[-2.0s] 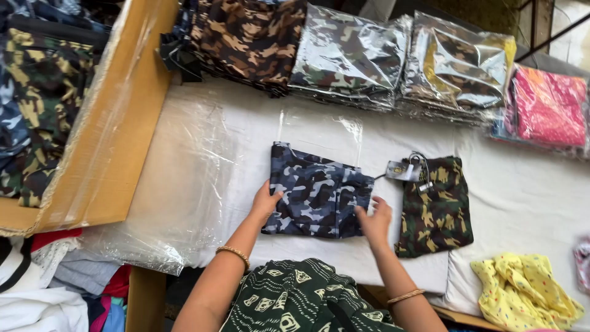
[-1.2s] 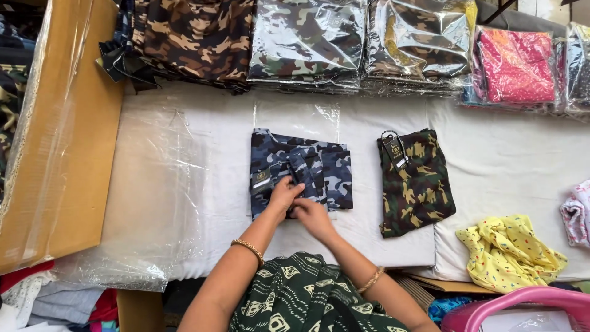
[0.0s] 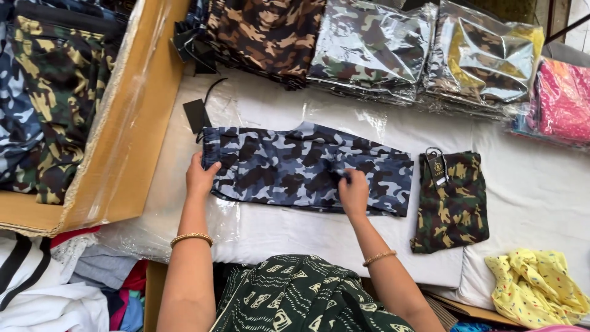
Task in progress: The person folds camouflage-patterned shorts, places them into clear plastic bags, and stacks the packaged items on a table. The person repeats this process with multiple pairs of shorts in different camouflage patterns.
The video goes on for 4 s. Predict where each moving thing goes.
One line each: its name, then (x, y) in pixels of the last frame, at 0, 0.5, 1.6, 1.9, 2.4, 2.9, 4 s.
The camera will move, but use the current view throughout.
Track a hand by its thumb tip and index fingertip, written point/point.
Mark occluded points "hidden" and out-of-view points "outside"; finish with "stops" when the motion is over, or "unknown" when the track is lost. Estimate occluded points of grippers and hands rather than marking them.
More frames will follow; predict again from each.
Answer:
blue camouflage shorts: (304, 171) (301, 170) (314, 183) (307, 182) (349, 123) (330, 160) (328, 162)
left hand: (220, 164)/(203, 152) (222, 166)/(210, 155) (262, 174)/(266, 171) (275, 181)/(265, 174) (357, 152)/(370, 122) (322, 215)/(336, 198) (306, 186)/(308, 181)
right hand: (342, 179)/(344, 171) (308, 188)/(309, 173) (279, 187)/(285, 177) (313, 185)/(314, 177) (387, 175)/(384, 171) (385, 192)/(385, 187) (328, 182)/(330, 167)

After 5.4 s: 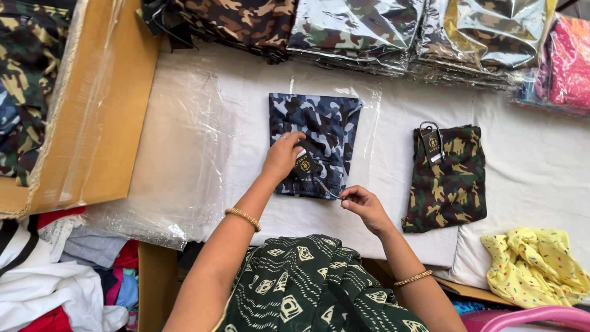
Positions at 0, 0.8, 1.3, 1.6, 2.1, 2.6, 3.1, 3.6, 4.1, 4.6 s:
blue camouflage shorts: (313, 143) (313, 144) (309, 141) (310, 145) (310, 140) (312, 131) (370, 149) (370, 183) (332, 217) (353, 205)
left hand: (301, 148)/(303, 138) (300, 180)/(306, 173) (299, 196)/(310, 176) (286, 174)/(279, 153) (291, 173)/(280, 166) (312, 183)/(301, 162) (309, 197)/(324, 176) (324, 162)/(322, 161) (316, 149)/(326, 154) (325, 180)/(351, 172)
right hand: (345, 203)/(343, 195) (308, 197)/(304, 192) (315, 211)/(308, 198) (335, 165)/(351, 151) (328, 159)/(351, 136) (300, 156)/(311, 138) (368, 161)/(376, 148) (375, 216)/(375, 199) (364, 250)/(341, 237) (354, 214)/(355, 199)

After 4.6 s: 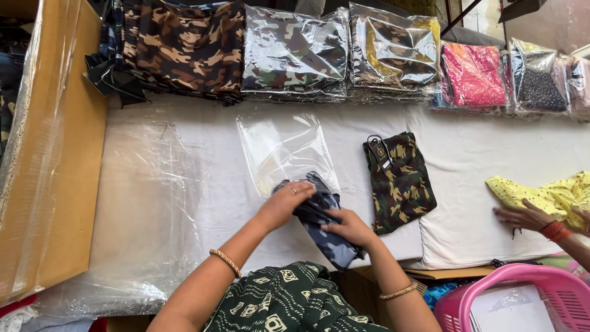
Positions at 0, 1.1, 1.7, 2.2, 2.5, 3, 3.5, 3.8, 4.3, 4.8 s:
blue camouflage shorts: (321, 219) (298, 192) (287, 174) (289, 174) (284, 175) (293, 168) (291, 171) (290, 171) (287, 162) (288, 165)
clear plastic bag: (286, 157) (290, 175) (285, 173) (283, 170) (278, 168) (291, 163) (292, 169) stops
left hand: (291, 202)/(314, 190) (322, 233)/(346, 224) (315, 236)/(338, 227) (308, 239)/(331, 228) (305, 237)/(332, 223) (290, 234)/(318, 212) (293, 225)/(278, 198) (263, 228)/(259, 198) (261, 225)/(253, 198) (264, 215)/(250, 204)
right hand: (324, 228)/(322, 214) (310, 211)/(308, 206) (287, 198)/(291, 182) (296, 180)/(308, 166) (289, 150)/(302, 139) (304, 146)/(313, 132) (296, 145)/(310, 128) (291, 223)/(288, 202) (282, 212)/(282, 196) (284, 215)/(278, 191)

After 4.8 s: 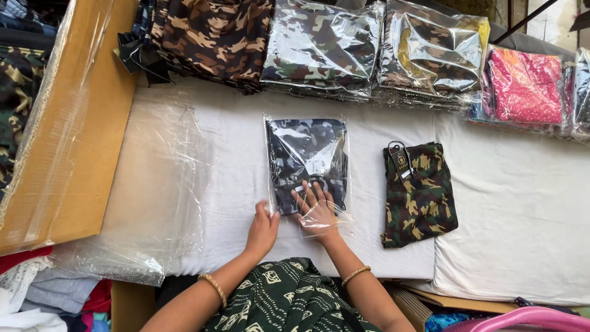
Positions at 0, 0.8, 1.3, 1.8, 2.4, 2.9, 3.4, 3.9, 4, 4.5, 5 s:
blue camouflage shorts: (308, 166) (307, 162) (309, 162) (308, 159) (307, 160) (310, 162) (309, 164) (307, 167) (310, 169) (322, 162) (315, 171)
clear plastic bag: (308, 173) (306, 167) (310, 164) (309, 164) (308, 164) (310, 170) (310, 170) (308, 172) (310, 173) (321, 165) (314, 176)
left hand: (277, 213)/(265, 200) (318, 236)/(318, 207) (319, 235)/(320, 207) (320, 241)/(319, 209) (322, 240)/(320, 206) (319, 238)/(318, 207) (279, 261)/(290, 240) (290, 197)/(276, 185) (295, 195)/(281, 181) (345, 226)/(339, 205) (266, 215)/(272, 195)
right hand: (296, 217)/(293, 192) (313, 145)/(336, 134) (318, 131)/(339, 119) (317, 126)/(342, 116) (314, 126)/(340, 115) (313, 181)/(336, 165) (326, 267)/(315, 251) (302, 212)/(300, 190) (304, 212)/(303, 190) (334, 234)/(327, 226) (335, 230)/(338, 219)

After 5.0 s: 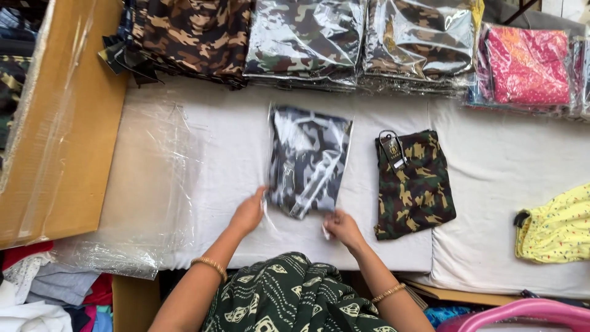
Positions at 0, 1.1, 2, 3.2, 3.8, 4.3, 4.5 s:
blue camouflage shorts: (308, 161) (304, 142) (304, 146) (306, 145) (300, 145) stops
clear plastic bag: (307, 166) (303, 145) (303, 147) (306, 146) (299, 144) stops
left hand: (260, 206)/(265, 186) (260, 193)/(260, 191) (264, 189)/(262, 190) (266, 171)/(262, 175) (265, 171)/(260, 176) (273, 163)/(268, 162) (316, 172)/(318, 150)
right hand: (328, 219)/(332, 209) (331, 199)/(322, 192) (331, 188)/(330, 190) (340, 179)/(340, 182) (320, 174)/(322, 162) (316, 167)/(320, 149) (318, 168)/(322, 148)

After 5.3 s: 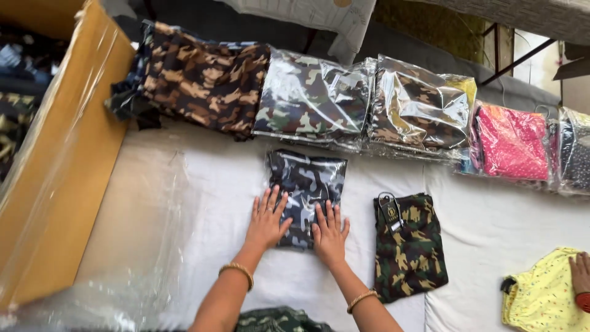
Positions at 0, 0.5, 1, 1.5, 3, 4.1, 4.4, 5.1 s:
blue camouflage shorts: (305, 198) (303, 195) (298, 215) (292, 210) (293, 212) (293, 206) (292, 208) (328, 88)
clear plastic bag: (305, 198) (303, 195) (300, 214) (294, 209) (293, 211) (295, 205) (294, 208) (328, 86)
left hand: (291, 221)/(285, 194) (287, 221)/(272, 207) (246, 217)/(246, 208) (267, 238)/(261, 216) (293, 208)/(289, 186) (274, 222)/(271, 198) (272, 221)/(270, 199) (254, 232)/(248, 210)
right hand: (314, 225)/(318, 205) (298, 243)/(299, 224) (325, 220)/(325, 211) (324, 215)/(325, 210) (306, 208)/(314, 189) (325, 226)/(346, 217) (316, 230)/(325, 221) (365, 116)/(376, 104)

